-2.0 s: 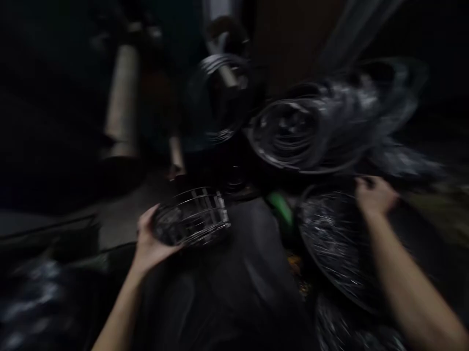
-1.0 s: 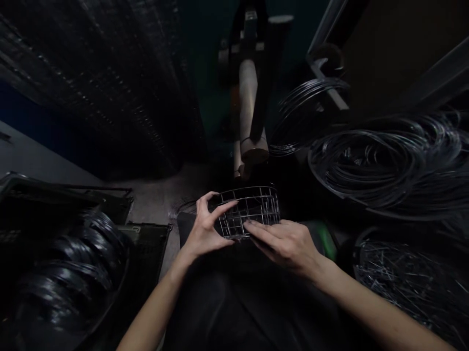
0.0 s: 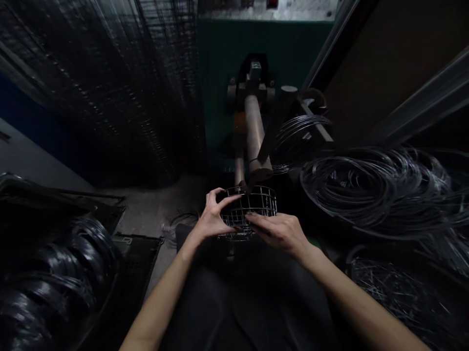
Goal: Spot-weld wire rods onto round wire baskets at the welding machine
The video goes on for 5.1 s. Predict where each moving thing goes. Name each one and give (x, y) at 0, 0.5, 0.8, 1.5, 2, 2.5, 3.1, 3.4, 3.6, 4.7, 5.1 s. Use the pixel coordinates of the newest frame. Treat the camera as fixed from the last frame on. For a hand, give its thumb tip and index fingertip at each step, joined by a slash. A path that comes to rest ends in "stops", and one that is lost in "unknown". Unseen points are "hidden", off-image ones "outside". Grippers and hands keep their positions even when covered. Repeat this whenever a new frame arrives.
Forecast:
round wire basket: (245, 212) (241, 208) (240, 203) (239, 199) (235, 217) (243, 221) (239, 211) (237, 214) (241, 209) hidden hidden
left hand: (238, 228)/(238, 196) (239, 217)/(237, 186) (237, 208)/(235, 179) (227, 211)/(203, 179) (237, 238)/(239, 207) (244, 241)/(241, 207) (240, 229)/(240, 196) (241, 230)/(239, 195) (240, 220)/(238, 186) unknown
right hand: (255, 224)/(245, 217) (253, 209)/(247, 203) (258, 199)/(257, 199) (301, 272)/(298, 278) (252, 241)/(252, 241) (259, 240)/(247, 229) (254, 225)/(246, 215) (253, 225)/(245, 214) (254, 212)/(246, 205) (394, 299)/(385, 295) (365, 284)/(362, 279)

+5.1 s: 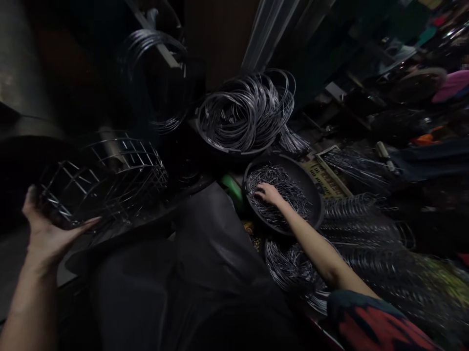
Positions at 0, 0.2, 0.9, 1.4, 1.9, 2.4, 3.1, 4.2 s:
round wire basket: hidden (103, 184) (130, 210) (137, 219) (128, 210) (127, 202) (120, 198) (103, 214)
right hand: (256, 191)/(255, 188) (260, 185)/(258, 182) (222, 211)/(221, 208) (156, 238)/(146, 228) (145, 220)/(132, 219) (139, 212)/(128, 210) (137, 187)/(138, 187) (106, 250)/(110, 227)

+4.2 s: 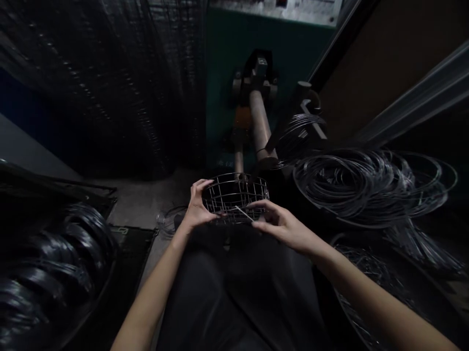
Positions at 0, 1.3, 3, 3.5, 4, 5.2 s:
round wire basket: (234, 199) (244, 205) hidden hidden (243, 224) (246, 217)
short wire rod: (244, 213) (249, 195) hidden hidden hidden hidden
left hand: (225, 215)/(211, 180) (242, 217)/(239, 186) unknown
right hand: (253, 222)/(247, 210) (258, 212)/(246, 203) (371, 274)/(375, 276) (358, 272)/(357, 269) (361, 278)/(351, 281) (257, 235)/(247, 229)

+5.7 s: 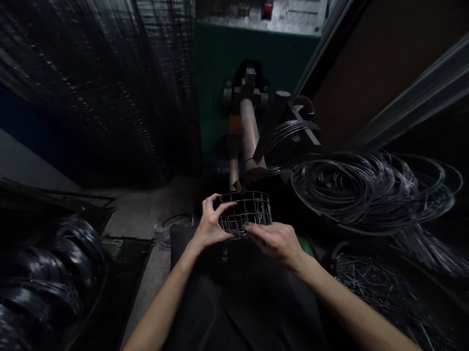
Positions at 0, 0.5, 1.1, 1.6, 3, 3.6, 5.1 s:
round wire basket: (240, 214) (239, 212) (238, 207) (236, 199) (234, 229) (232, 220) (231, 217)
left hand: (237, 232)/(234, 204) (235, 226)/(233, 197) (234, 211)/(231, 184) (230, 204)/(223, 170) (232, 251)/(237, 220) (232, 238)/(234, 210) (237, 223)/(235, 195)
right hand: (252, 230)/(244, 228) (249, 221)/(243, 218) (254, 203)/(250, 201) (261, 191)/(257, 193) (247, 246)/(240, 236) (246, 238)/(238, 226) (246, 220)/(239, 211)

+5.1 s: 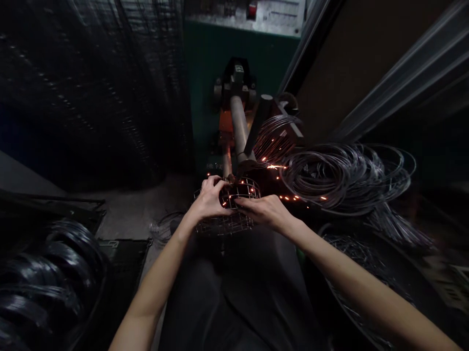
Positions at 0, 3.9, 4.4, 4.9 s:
round wire basket: (227, 207) (232, 260) (239, 251) (244, 263)
left hand: (233, 212)/(230, 187) (168, 226)/(168, 221) (208, 235)/(205, 227) (199, 226)/(207, 211)
right hand: (242, 209)/(234, 201) (272, 233)/(267, 235) (289, 117)/(283, 120) (344, 202)/(336, 189)

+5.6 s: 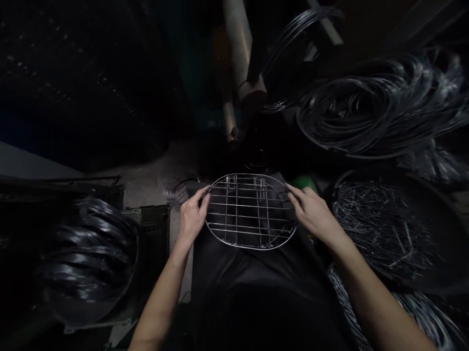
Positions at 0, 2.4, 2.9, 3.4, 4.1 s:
left hand: (208, 194)/(209, 186) (25, 312)/(36, 330) unknown

